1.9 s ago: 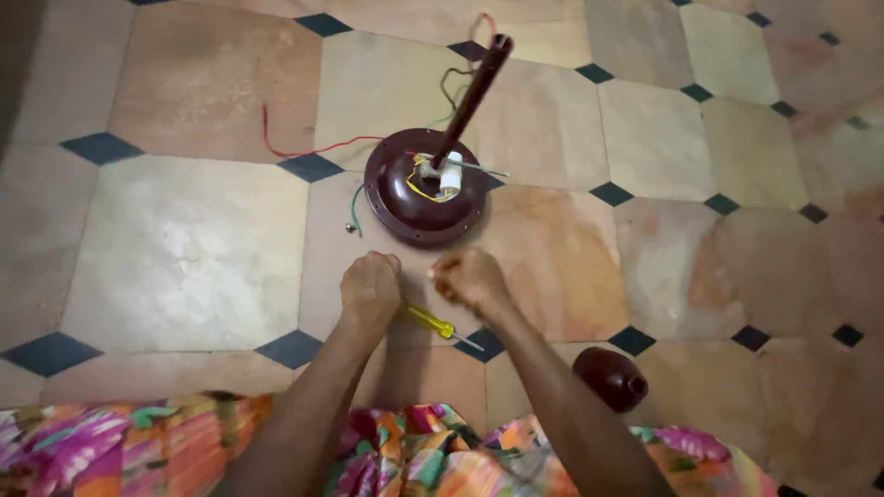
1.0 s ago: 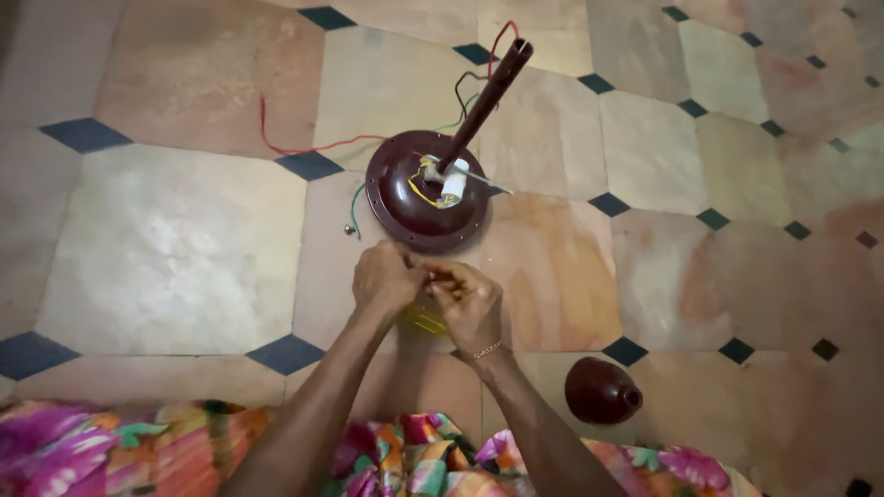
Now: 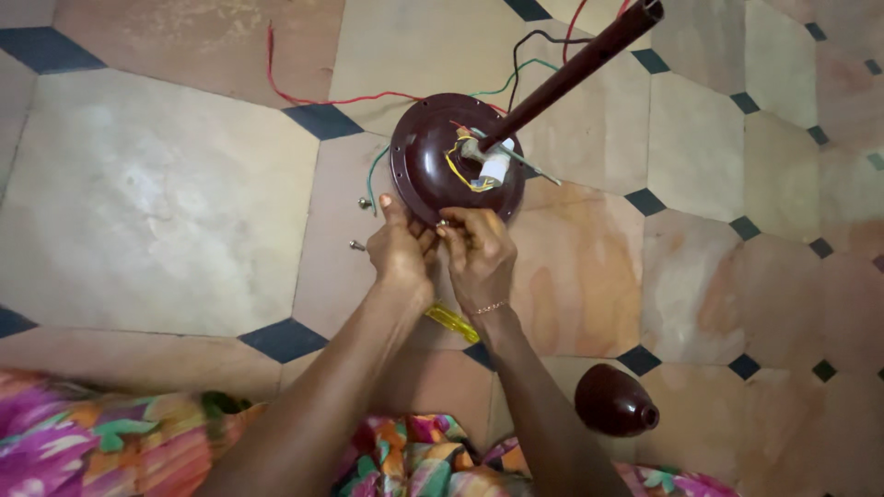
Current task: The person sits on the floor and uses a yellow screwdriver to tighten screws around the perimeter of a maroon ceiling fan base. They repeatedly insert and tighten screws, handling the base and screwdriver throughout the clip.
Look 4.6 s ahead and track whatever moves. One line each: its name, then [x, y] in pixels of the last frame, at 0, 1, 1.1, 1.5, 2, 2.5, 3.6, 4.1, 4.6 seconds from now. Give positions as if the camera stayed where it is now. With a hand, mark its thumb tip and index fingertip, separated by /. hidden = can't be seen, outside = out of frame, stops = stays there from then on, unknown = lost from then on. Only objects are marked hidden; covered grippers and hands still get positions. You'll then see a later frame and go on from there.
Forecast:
small metal screw: hidden hidden hidden hidden [453, 265] [487, 234] [501, 233] [491, 235] [469, 237]
left hand: [385, 200]/[423, 205] [397, 192]/[421, 224] [403, 181]/[429, 209] [404, 176]/[427, 204] [400, 177]/[429, 202] [396, 181]/[426, 201] [395, 190]/[422, 219] [400, 187]/[427, 217] [408, 188]/[435, 224]
right hand: [446, 225]/[449, 212] [435, 320]/[447, 298] [432, 305]/[444, 287] [420, 298]/[423, 295] [457, 269]/[457, 259] [493, 236]/[495, 224] [507, 238]/[508, 223] [496, 236]/[498, 222] [475, 237]/[476, 227]

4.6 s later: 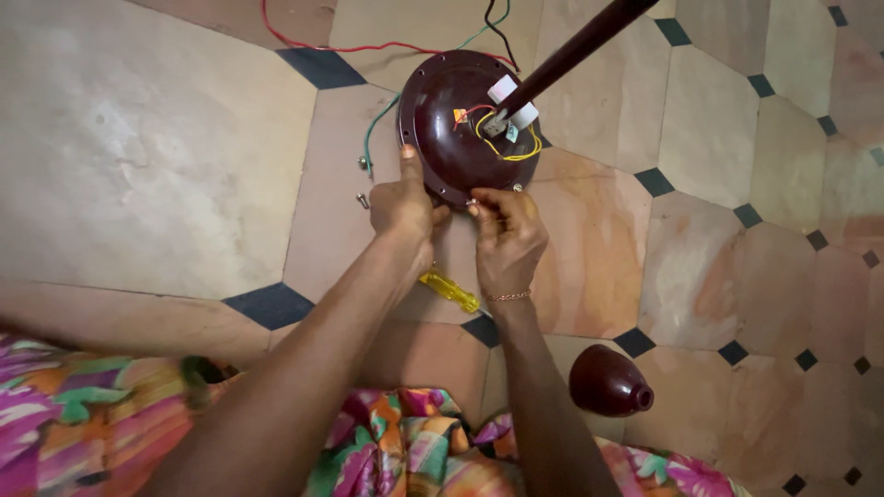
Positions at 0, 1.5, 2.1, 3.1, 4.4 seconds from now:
small metal screw: [471, 203] [470, 200] [459, 196] [457, 194] [406, 152]
left hand: [406, 143]/[432, 187] [410, 145]/[429, 190] [408, 134]/[429, 183] [411, 133]/[433, 184] [360, 107]/[408, 150]
right hand: [477, 204]/[479, 193] [475, 205]/[475, 188] [461, 198]/[464, 187] [457, 195]/[467, 191] [411, 153]/[409, 141]

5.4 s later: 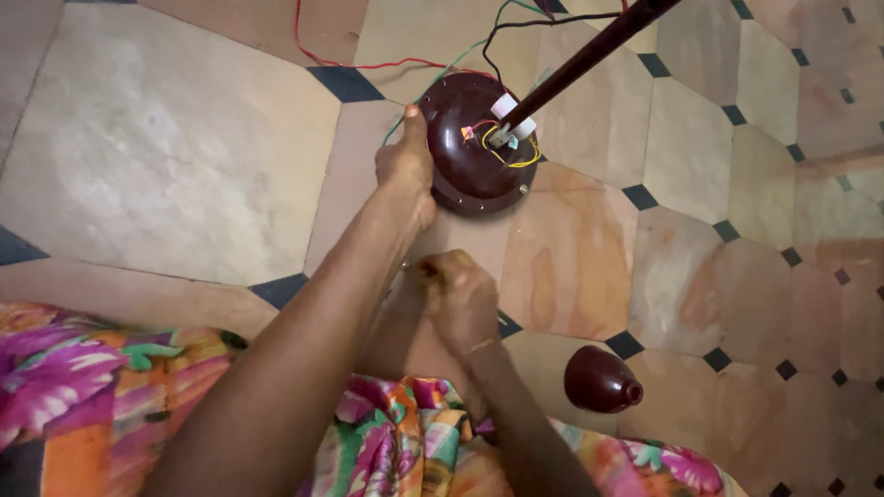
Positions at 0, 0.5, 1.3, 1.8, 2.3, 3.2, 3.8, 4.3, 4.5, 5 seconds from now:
small metal screw: hidden [418, 254] [489, 210] [484, 205] [486, 204] [480, 203] [475, 200] [478, 195] [466, 193] [464, 192]
left hand: [412, 100]/[413, 147] [413, 103]/[420, 145] [414, 108]/[425, 150] [418, 110]/[438, 158] stops
right hand: [437, 277]/[428, 259] [422, 257]/[428, 250] [493, 214]/[496, 202] [489, 204]/[502, 188] [491, 206]/[507, 187] [486, 206]/[490, 196] [480, 196]/[481, 190] [484, 191]/[486, 185] [473, 193]/[478, 181] [470, 195]/[473, 186]

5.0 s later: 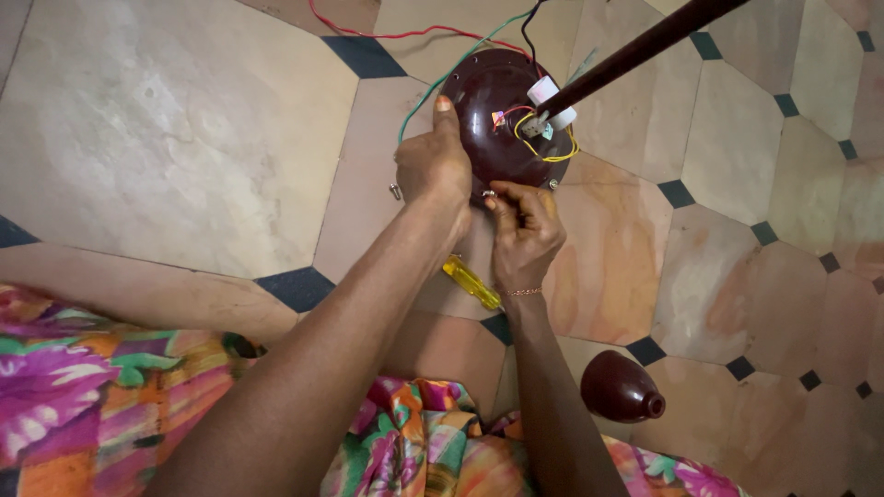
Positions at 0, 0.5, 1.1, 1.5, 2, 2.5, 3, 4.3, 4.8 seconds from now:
left hand: [444, 99]/[467, 152] [443, 97]/[464, 148] [444, 96]/[464, 154] [441, 95]/[463, 151] [441, 96]/[464, 154] [440, 95]/[460, 159] [439, 94]/[466, 154] [428, 76]/[438, 125] [423, 77]/[433, 119]
right hand: [494, 197]/[499, 186] [483, 195]/[488, 183] [492, 198]/[488, 181] [498, 205]/[480, 178] [505, 199]/[503, 174] [495, 201]/[489, 186] [495, 198]/[496, 180] [425, 236]/[435, 222] [465, 225]/[453, 212]

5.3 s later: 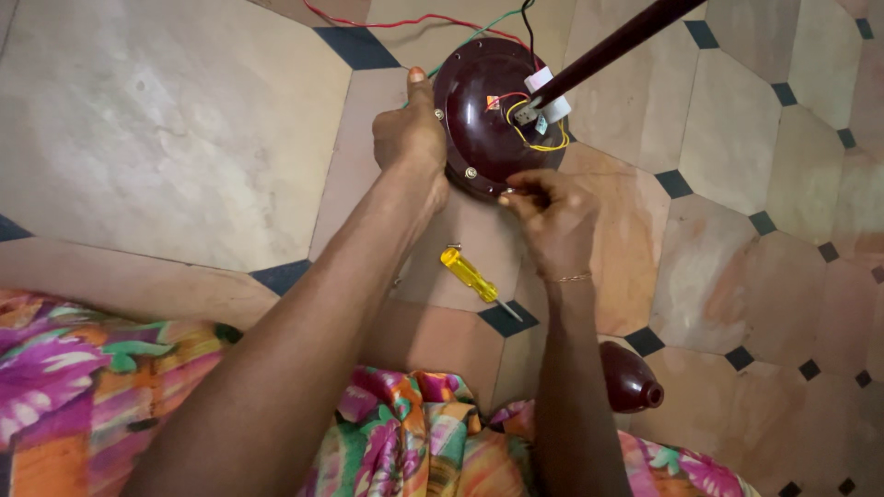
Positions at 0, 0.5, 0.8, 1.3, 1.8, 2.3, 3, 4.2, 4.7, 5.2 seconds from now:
small metal screw: [508, 191] [496, 189] stops
left hand: [418, 69]/[426, 114] [420, 71]/[444, 124] [418, 73]/[446, 127] [421, 72]/[448, 129] [419, 73]/[446, 127] [422, 72]/[449, 129] stops
right hand: [512, 195]/[517, 180] [496, 187]/[505, 176] [495, 187]/[502, 175] [495, 192]/[502, 177] [494, 187]/[499, 176] [490, 187]/[500, 177] [494, 202]/[505, 163] [495, 197]/[498, 180] [507, 191]/[514, 175] [504, 188]/[505, 176]

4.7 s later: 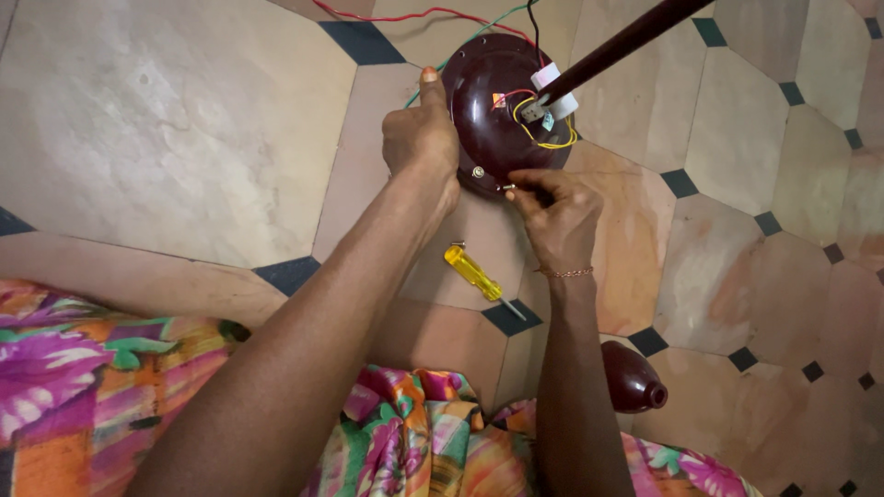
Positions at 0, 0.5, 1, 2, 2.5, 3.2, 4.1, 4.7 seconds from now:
yellow screwdriver: [479, 279] [479, 279] [479, 279] [479, 279] [479, 279] [599, 229] [623, 188] [619, 192]
left hand: [429, 69]/[453, 125] [433, 69]/[456, 130] [433, 69]/[459, 132] [433, 72]/[457, 134] [431, 69]/[442, 114] [429, 111]/[459, 155] [443, 120]/[472, 149] [446, 120]/[468, 160]
right hand: [512, 190]/[520, 174] [510, 187]/[511, 175] [506, 187]/[510, 175] [497, 186]/[515, 189] [485, 263]/[501, 243] [610, 220]/[637, 181] [636, 195]/[666, 170] [634, 199]/[664, 163]

